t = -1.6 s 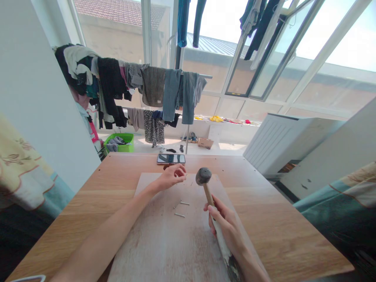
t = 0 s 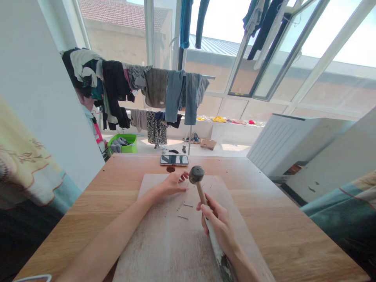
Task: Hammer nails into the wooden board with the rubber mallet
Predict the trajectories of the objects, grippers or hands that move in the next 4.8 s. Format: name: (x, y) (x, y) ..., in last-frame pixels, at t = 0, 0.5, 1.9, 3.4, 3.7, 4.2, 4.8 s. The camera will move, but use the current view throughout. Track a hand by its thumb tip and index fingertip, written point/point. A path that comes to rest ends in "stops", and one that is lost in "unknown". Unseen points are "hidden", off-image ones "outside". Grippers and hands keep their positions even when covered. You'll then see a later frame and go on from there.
metal nail: (180, 208) (180, 208) (180, 208) hidden (188, 201) (174, 184) (174, 185)
metal nail: (188, 206) (190, 204) (181, 183) (179, 186) stops
left hand: (187, 187)/(189, 177) (190, 207)/(190, 207) (181, 185)/(182, 179) (185, 209)/(191, 207) (181, 204)/(189, 205) (172, 184)/(175, 184) (173, 186)/(177, 178)
right hand: (202, 203)/(197, 193) (206, 201)/(201, 195) (194, 205)/(189, 198) (200, 202)/(196, 194) (200, 202)/(195, 193) (200, 203)/(195, 199) (191, 198)/(188, 196)

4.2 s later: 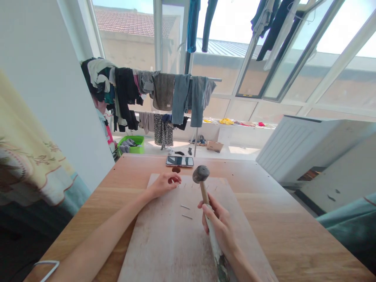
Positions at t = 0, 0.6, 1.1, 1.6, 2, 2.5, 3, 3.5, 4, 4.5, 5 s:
rubber mallet: (209, 215) (205, 212) (194, 215) (202, 210) (202, 210) (201, 211) (199, 212) (193, 215) (191, 215) (205, 208) (204, 208)
metal nail: (187, 217) (187, 217) (187, 217) (187, 217) (187, 217) (187, 217) (187, 217) (187, 217) (187, 217) (190, 218) (174, 187)
metal nail: (185, 208) (185, 208) (185, 208) (185, 208) (179, 201) (171, 184) (175, 184) (176, 184) (174, 184) (177, 186) (177, 186)
left hand: (178, 184)/(180, 184) (178, 186)/(182, 179) (178, 186)/(182, 179) (179, 192)/(180, 186) (173, 201)/(175, 202) (166, 186)/(171, 188) (171, 185)/(176, 185) (173, 186)/(176, 181) (172, 186)/(176, 179) (185, 217)/(193, 212) (172, 191)/(177, 190)
right hand: (204, 203)/(199, 199) (195, 197)/(192, 195) (186, 201)/(184, 196) (195, 196)/(192, 191) (195, 196)/(193, 192) (194, 196)/(191, 193) (192, 198)/(189, 195) (185, 201)/(182, 198) (182, 204)/(179, 195) (198, 195)/(196, 195) (198, 195)/(195, 195)

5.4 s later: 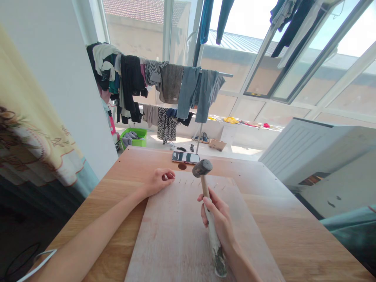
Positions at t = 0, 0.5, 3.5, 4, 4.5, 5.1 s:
rubber mallet: (209, 210) (192, 208) (231, 221) stops
metal nail: (173, 180) (172, 180) (186, 175) hidden hidden hidden
left hand: (172, 180)/(174, 179) (172, 181)/(174, 175) (170, 200)/(175, 196) (189, 172)/(190, 171) (196, 171)/(197, 171) (203, 176)/(206, 176)
right hand: (204, 196)/(199, 196) (186, 197)/(181, 196) (276, 235)/(269, 227) (230, 176)/(228, 179) (224, 176)/(221, 179) (210, 176)/(208, 181)

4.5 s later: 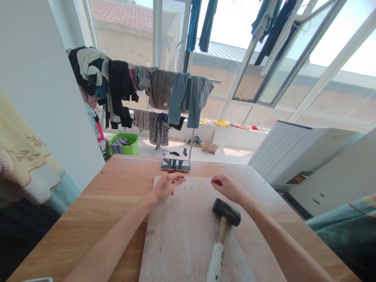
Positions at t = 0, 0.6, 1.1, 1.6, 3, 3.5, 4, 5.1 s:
rubber mallet: (221, 235) (221, 235) (221, 235) (221, 235) (221, 235) (243, 241) (251, 221) (250, 227)
metal nail: (218, 192) (218, 192) (218, 192) (218, 192) (218, 192) (183, 193) (209, 181) (214, 193)
left hand: (185, 181)/(186, 180) (193, 186)/(196, 185) (169, 222)/(176, 205) outside/(115, 253) (166, 212)/(169, 209) (175, 196)/(180, 193) (212, 182)/(214, 181) (213, 196)/(217, 193)
right hand: (213, 184)/(210, 188) (200, 185)/(198, 191) (227, 203)/(221, 199) (246, 246)/(236, 223) (201, 258)/(195, 240) (240, 249)/(244, 229) (239, 205)/(239, 211) (235, 207)/(232, 209)

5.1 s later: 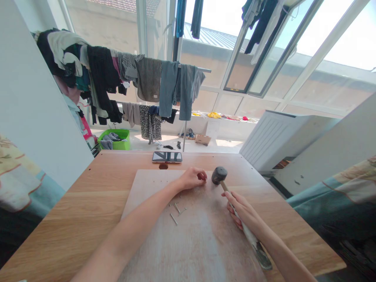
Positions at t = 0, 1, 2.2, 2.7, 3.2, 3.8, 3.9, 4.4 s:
rubber mallet: (236, 208) (229, 208) (230, 213) (231, 211) (231, 209) (220, 205) (218, 207) (228, 217)
metal nail: hidden hidden (191, 192) (197, 179) stops
left hand: (203, 184)/(207, 181) (204, 184)/(208, 176) (182, 195)/(189, 193) (196, 181)/(199, 179) (196, 181)/(198, 180) (195, 182)/(199, 174) stops
right hand: (223, 192)/(221, 195) (217, 192)/(216, 197) (220, 196)/(218, 200) (220, 196)/(220, 201) (217, 192)/(222, 197) (206, 184)/(207, 190) (203, 187)/(205, 193) (215, 199)/(214, 201)

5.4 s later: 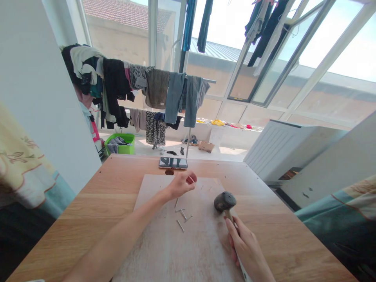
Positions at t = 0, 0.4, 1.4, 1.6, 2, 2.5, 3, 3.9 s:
rubber mallet: (234, 233) (235, 234) (215, 217) (215, 216) (217, 230) (219, 230) (217, 230) (206, 216)
left hand: (194, 185)/(196, 182) (195, 186)/(198, 186) (194, 187)/(199, 181) (193, 188)/(199, 181) (183, 203)/(183, 196) (187, 189)/(191, 188) (187, 187)/(189, 187) (186, 187)/(190, 178)
right hand: (226, 219)/(222, 220) (226, 219)/(222, 222) (203, 195)/(204, 202) (203, 196)/(204, 202) (206, 215)/(208, 224) (208, 214)/(210, 224) (208, 215)/(210, 225) (194, 192)/(193, 198)

